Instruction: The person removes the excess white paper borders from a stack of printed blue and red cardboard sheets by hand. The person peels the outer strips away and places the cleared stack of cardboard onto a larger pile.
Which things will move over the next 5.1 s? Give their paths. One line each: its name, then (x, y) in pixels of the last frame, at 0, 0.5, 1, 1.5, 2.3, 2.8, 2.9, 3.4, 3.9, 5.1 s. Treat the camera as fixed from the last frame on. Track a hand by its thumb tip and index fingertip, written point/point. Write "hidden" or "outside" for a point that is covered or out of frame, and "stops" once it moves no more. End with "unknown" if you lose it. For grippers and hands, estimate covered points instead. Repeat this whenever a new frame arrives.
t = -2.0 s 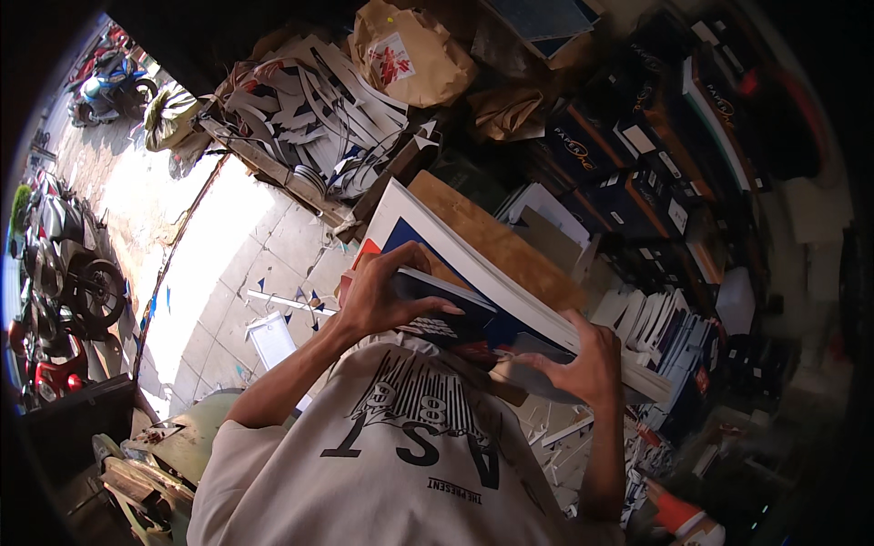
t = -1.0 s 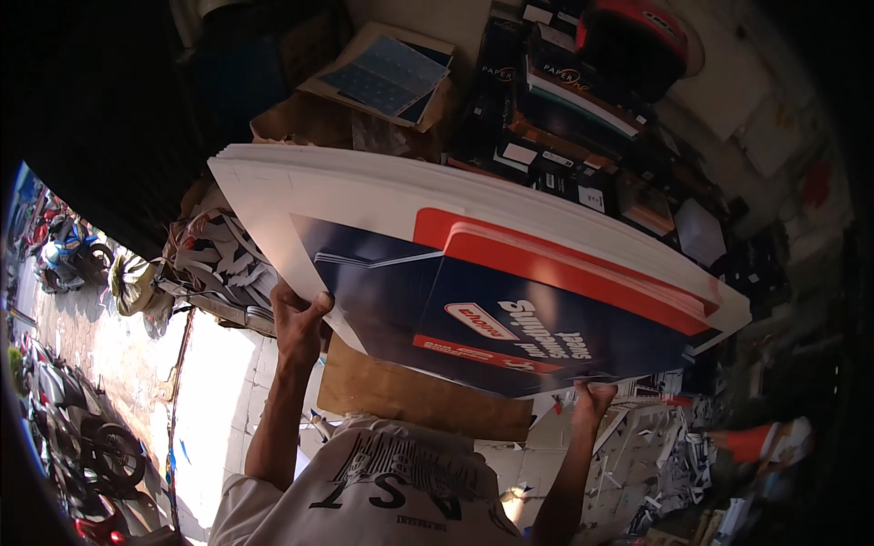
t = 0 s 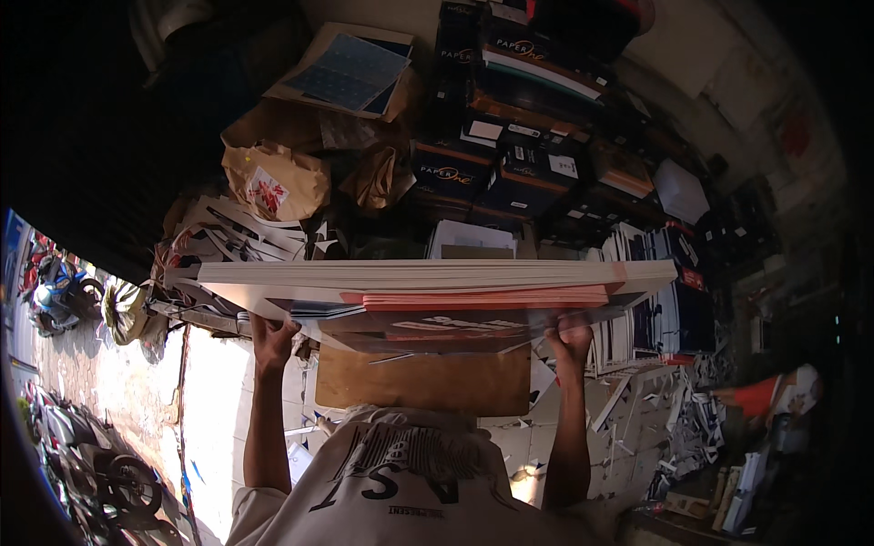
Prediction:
stack of blue and red printed cardboard sheets: (437, 307) (439, 295) (396, 330) (427, 348) (460, 396) (439, 317) (423, 275) (432, 311) (419, 319) (411, 336)
left hand: (295, 310)/(271, 282) (329, 270)/(315, 275) (323, 332)/(305, 321) (428, 353)/(394, 298) (377, 402)/(369, 390) (365, 288)/(333, 272) (316, 247)/(285, 239) (310, 304)/(312, 306) (285, 267)/(314, 283) (371, 300)/(377, 295)
right hand: (545, 327)/(563, 306) (540, 306)/(555, 299) (392, 283)/(420, 261) (355, 244)/(400, 270) (564, 254)/(547, 259) (520, 337)/(526, 336) (537, 303)/(545, 308) (467, 252)/(494, 237) (450, 255)/(473, 266) (409, 260)/(428, 270)

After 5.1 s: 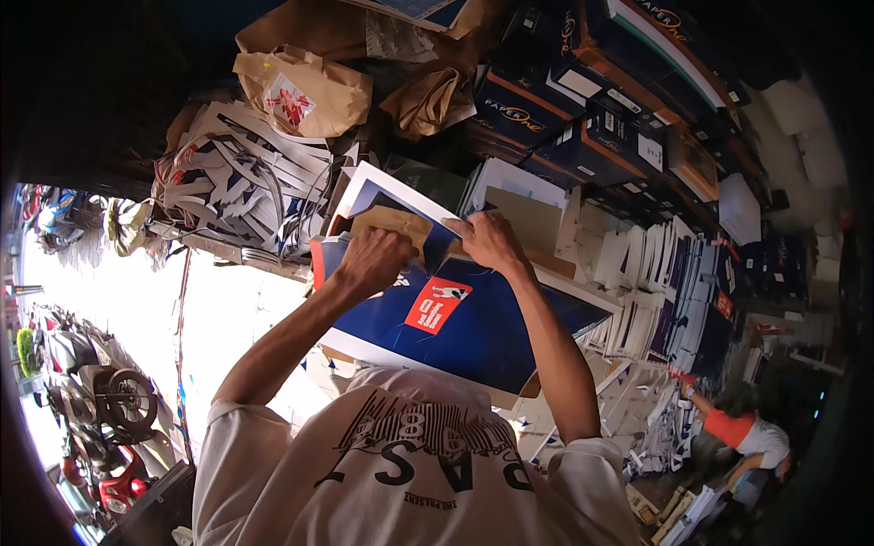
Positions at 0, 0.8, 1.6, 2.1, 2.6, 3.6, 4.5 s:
stack of blue and red printed cardboard sheets: (440, 314) (443, 326) (444, 324) (453, 327) (457, 345) (436, 348) (476, 327)
left hand: (399, 265)/(408, 258) (461, 292)/(454, 267) (452, 283)/(453, 268) (467, 296)/(464, 277) (463, 321)/(462, 301) (461, 301)/(462, 294) (464, 293)/(451, 264)
right hand: (453, 222)/(472, 235) (445, 227)/(469, 237) (449, 245)/(488, 253) (467, 244)/(488, 263) (458, 274)/(486, 290) (503, 287)/(517, 296) (633, 345)/(599, 319)

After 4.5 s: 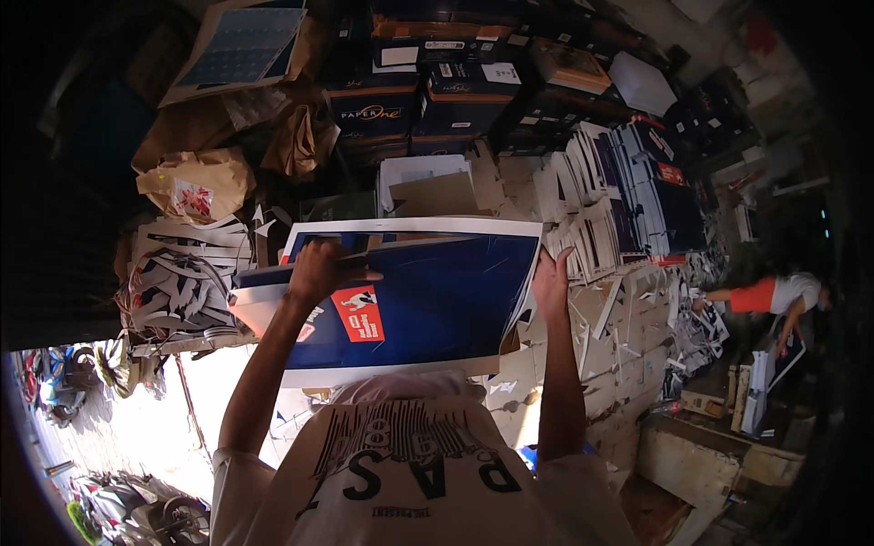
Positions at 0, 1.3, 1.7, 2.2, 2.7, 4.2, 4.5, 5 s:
left hand: (375, 277)/(355, 260) (519, 249)/(500, 241) (513, 240)/(494, 240) (510, 257)/(494, 245) (500, 248)/(482, 241) (503, 257)/(492, 246) (492, 253)/(480, 239) (477, 249)/(479, 230)
right hand: (571, 246)/(527, 241) (501, 264)/(498, 260) (495, 273)/(500, 273) (465, 275)/(495, 272) (458, 277)/(490, 281) (457, 277)/(486, 276) (458, 278)/(486, 281) (468, 266)/(488, 271)

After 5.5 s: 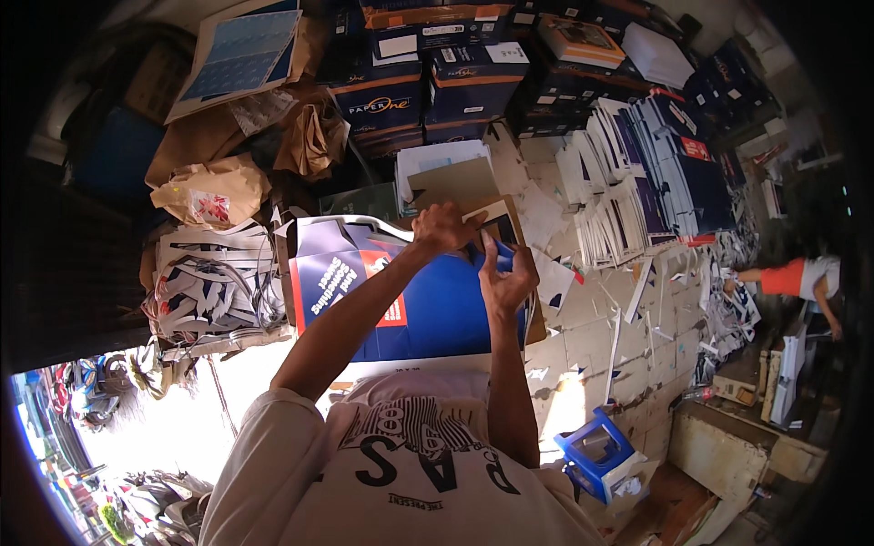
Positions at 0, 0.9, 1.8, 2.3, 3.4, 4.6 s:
stack of blue and red printed cardboard sheets: (412, 293) (409, 296) (403, 313) (402, 306) (367, 258) (363, 316)
white paper border strips: hidden hidden hidden hidden (341, 101) (388, 50)
left hand: (486, 217)/(468, 213) (488, 224)/(476, 193) (435, 291)/(448, 271) (435, 315)/(448, 290) (231, 288)/(213, 269) (294, 339)/(273, 263)
right hand: (490, 238)/(502, 245) (473, 281)/(488, 274) (479, 278)/(495, 271) (510, 233)/(503, 255) (562, 229)/(599, 196) (566, 95)/(576, 77)

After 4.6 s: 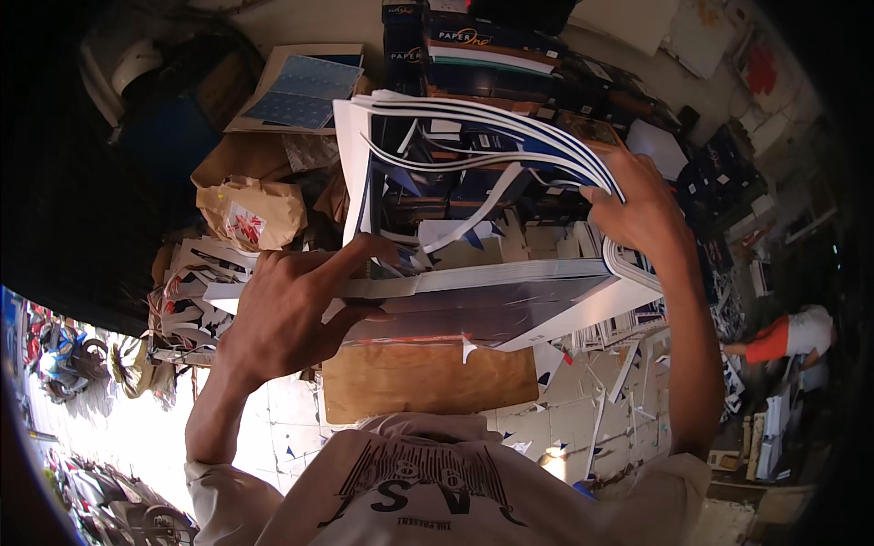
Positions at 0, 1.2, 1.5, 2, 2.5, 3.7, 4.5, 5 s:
stack of blue and red printed cardboard sheets: (437, 300) (379, 273) (385, 313) (364, 344) (370, 358) (372, 354) (363, 357) (369, 362)
white paper border strips: (478, 130) (435, 247) (427, 268) (485, 267) (469, 282) hidden (393, 282) (365, 288)
left hand: (373, 313)/(386, 243) (292, 288)/(286, 275) (335, 328)/(317, 306) (329, 331)/(332, 321) (318, 330)/(330, 326) (325, 339)/(328, 330) (314, 318)/(326, 324) (324, 324)/(341, 341)
right hand: (580, 176)/(587, 165) (464, 245)/(483, 228) (445, 302)/(458, 279) (301, 340)/(317, 322) (296, 326)/(311, 315) (294, 317)/(324, 312) (306, 315)/(322, 319) (335, 314)/(334, 327)

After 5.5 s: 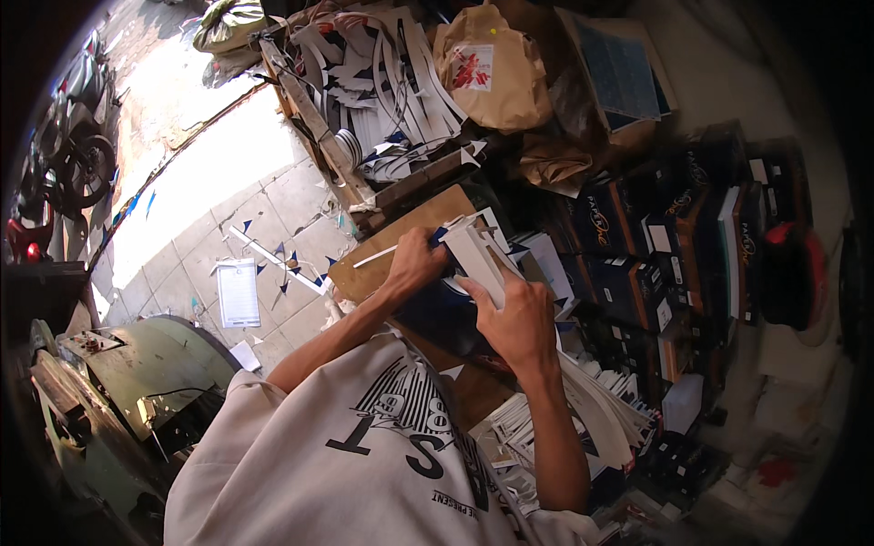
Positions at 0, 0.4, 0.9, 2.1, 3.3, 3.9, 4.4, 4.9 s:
stack of blue and red printed cardboard sheets: (457, 314) (472, 321) (467, 351) (536, 381) (512, 392) (515, 379) (490, 359) (493, 376)
white paper border strips: (492, 246) (476, 228) (476, 232) (565, 347) stops
left hand: (453, 238)/(443, 246) (430, 271)/(416, 296) (407, 352)/(425, 311) (530, 384)/(560, 347) (538, 435)/(538, 407) (547, 418)/(573, 379) (565, 372)/(558, 339) (545, 401)/(540, 366)
right hand: (468, 281)/(493, 284) (494, 251)/(516, 265) (493, 279)/(510, 284) (569, 440)/(585, 414) (556, 429)/(548, 425) (517, 415)/(544, 418) (523, 400)/(538, 421) (526, 410)/(516, 406)

